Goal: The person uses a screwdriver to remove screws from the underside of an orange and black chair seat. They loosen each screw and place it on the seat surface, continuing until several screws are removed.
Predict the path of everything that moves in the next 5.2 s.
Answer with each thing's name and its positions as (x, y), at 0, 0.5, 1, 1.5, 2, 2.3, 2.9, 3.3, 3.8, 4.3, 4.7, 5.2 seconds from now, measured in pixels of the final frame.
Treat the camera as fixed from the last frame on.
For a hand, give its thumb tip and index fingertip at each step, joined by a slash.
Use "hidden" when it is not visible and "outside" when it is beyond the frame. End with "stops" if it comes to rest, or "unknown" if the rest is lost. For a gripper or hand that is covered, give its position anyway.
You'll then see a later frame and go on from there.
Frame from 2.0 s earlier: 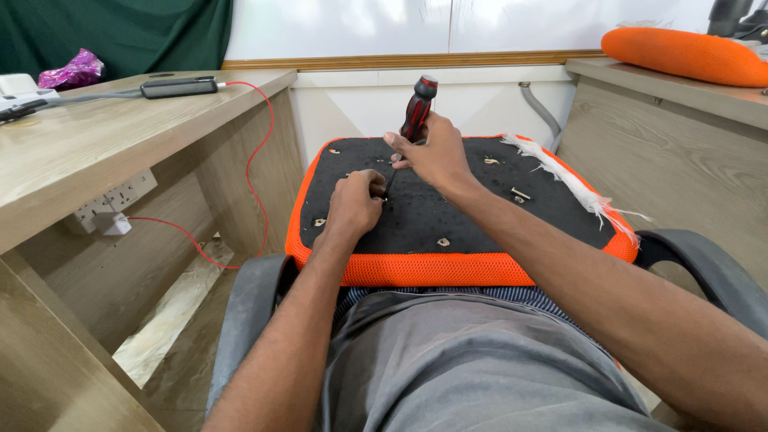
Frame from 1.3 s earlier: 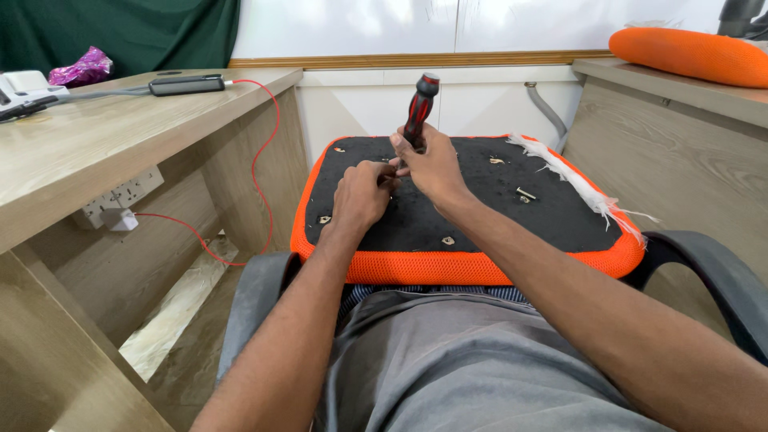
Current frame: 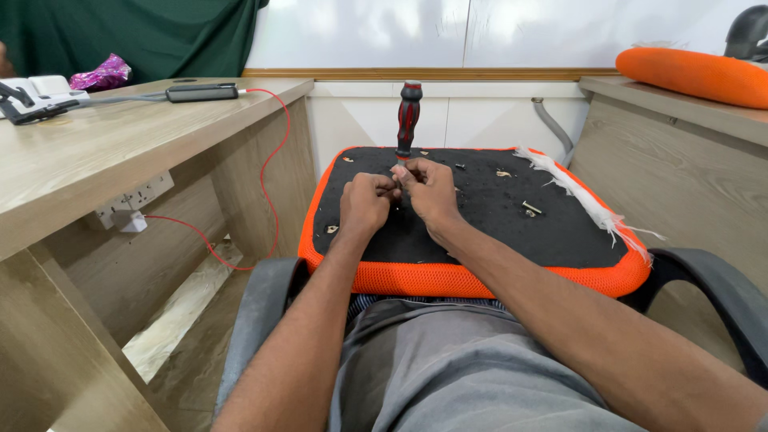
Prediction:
red and black screwdriver: (406, 137) (406, 139) (414, 140) (416, 140) (416, 139) (421, 141) (416, 137) (423, 139) (416, 137) (416, 139) (422, 141) (423, 139)
left hand: (396, 190)/(396, 188) (391, 195)/(393, 190) (394, 207)/(394, 195) (397, 200)/(396, 196) (399, 209)/(393, 199) stops

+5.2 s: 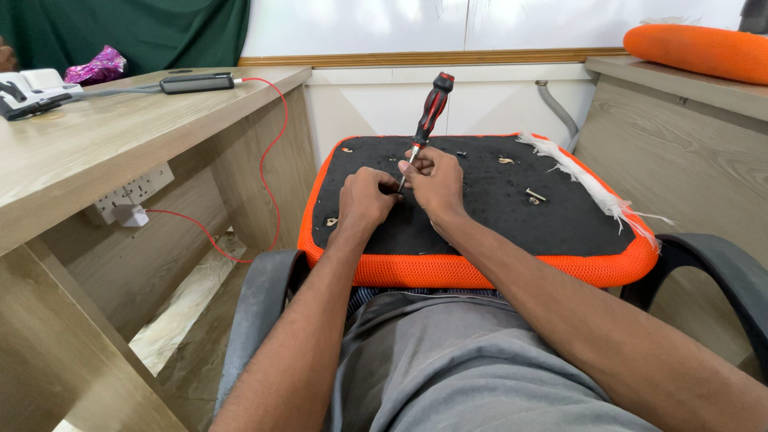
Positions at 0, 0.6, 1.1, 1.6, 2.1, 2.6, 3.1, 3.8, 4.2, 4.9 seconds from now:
red and black screwdriver: (425, 128) (422, 128) (424, 128) (423, 129) (425, 130) (433, 132) (440, 137) (426, 129) stops
right hand: (402, 164)/(407, 155) (401, 164)/(407, 152) (406, 167)/(407, 154) (406, 168)/(406, 163) (404, 148)/(404, 160) (410, 147)/(415, 142) (425, 133)/(424, 138) (418, 133)/(420, 131) (424, 128)/(421, 124) (426, 124)/(422, 123)

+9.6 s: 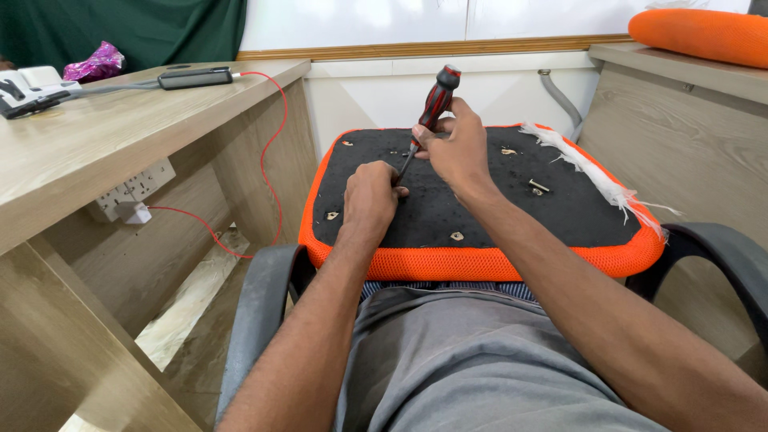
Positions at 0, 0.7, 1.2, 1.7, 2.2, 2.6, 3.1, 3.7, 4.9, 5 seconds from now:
left hand: (405, 189)/(394, 186) (401, 189)/(395, 187) (386, 187)/(394, 176) (392, 194)/(398, 180) (401, 192)/(399, 182) (401, 191)/(399, 178) (404, 193)/(398, 182) (402, 191)/(398, 183) (389, 193)/(398, 178) (388, 193)/(398, 176)

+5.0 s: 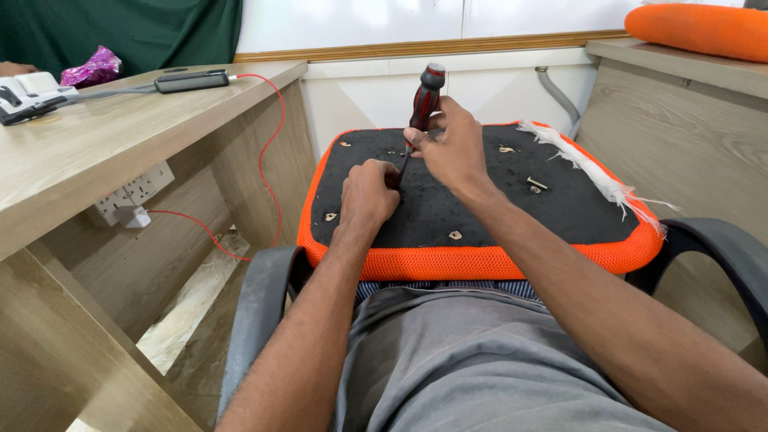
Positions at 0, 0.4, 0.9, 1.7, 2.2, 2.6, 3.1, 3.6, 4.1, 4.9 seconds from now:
red and black screwdriver: (419, 121) (407, 123) (412, 121) (420, 121) (419, 121) (422, 117) (432, 108) (493, 137) (453, 200) (467, 203)
silver screw: hidden hidden hidden hidden hidden hidden hidden (398, 169) (401, 179) (489, 167)
left hand: (387, 192)/(396, 175) (390, 190)/(397, 180) (398, 189)/(398, 177) (396, 189)/(397, 176) (395, 190)/(396, 176) (393, 190)/(397, 177) (394, 185)/(396, 179) (397, 164)/(391, 174) (404, 181)/(401, 173) (461, 174)/(450, 158)
right hand: (409, 129)/(421, 111) (405, 135)/(404, 112) (405, 131)/(406, 118) (406, 130)/(415, 124) (409, 132)/(417, 124) (411, 128)/(420, 114) (421, 118)/(428, 105) (471, 142)/(493, 134) (469, 196)/(444, 188) (491, 166)/(491, 164)

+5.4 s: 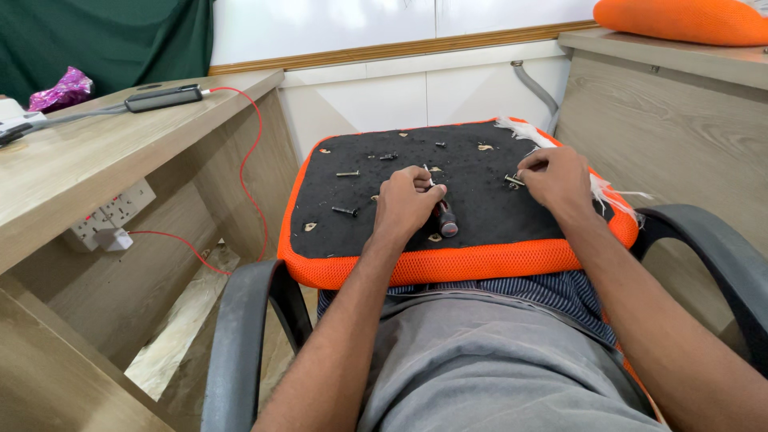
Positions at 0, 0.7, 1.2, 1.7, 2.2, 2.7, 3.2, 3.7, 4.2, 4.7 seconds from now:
red and black screwdriver: (442, 204) (456, 195) (449, 188) (448, 188) (448, 188) (452, 192) (456, 191) (454, 190) (549, 119) (460, 184)
black screw: (344, 211) (344, 211) (346, 209) (349, 208) (348, 208) (346, 208) (346, 208) (354, 206) (326, 188) (349, 204)
left hand: (442, 188)/(428, 176) (433, 195)/(444, 184) (375, 209)/(389, 195) (360, 211)/(360, 201) (345, 181)/(336, 184) (318, 191)/(318, 190) (333, 208)/(334, 197) (347, 211)/(354, 207) (322, 189)/(328, 191) (343, 204)/(349, 202)
right hand: (524, 174)/(522, 168) (443, 195)/(446, 186) (456, 203)/(453, 182) (454, 199)/(453, 182) (453, 197)/(452, 182) (513, 209)/(513, 173) (460, 212)/(480, 206) (454, 211)/(471, 197) (552, 136)/(567, 159) (469, 198)/(483, 194)

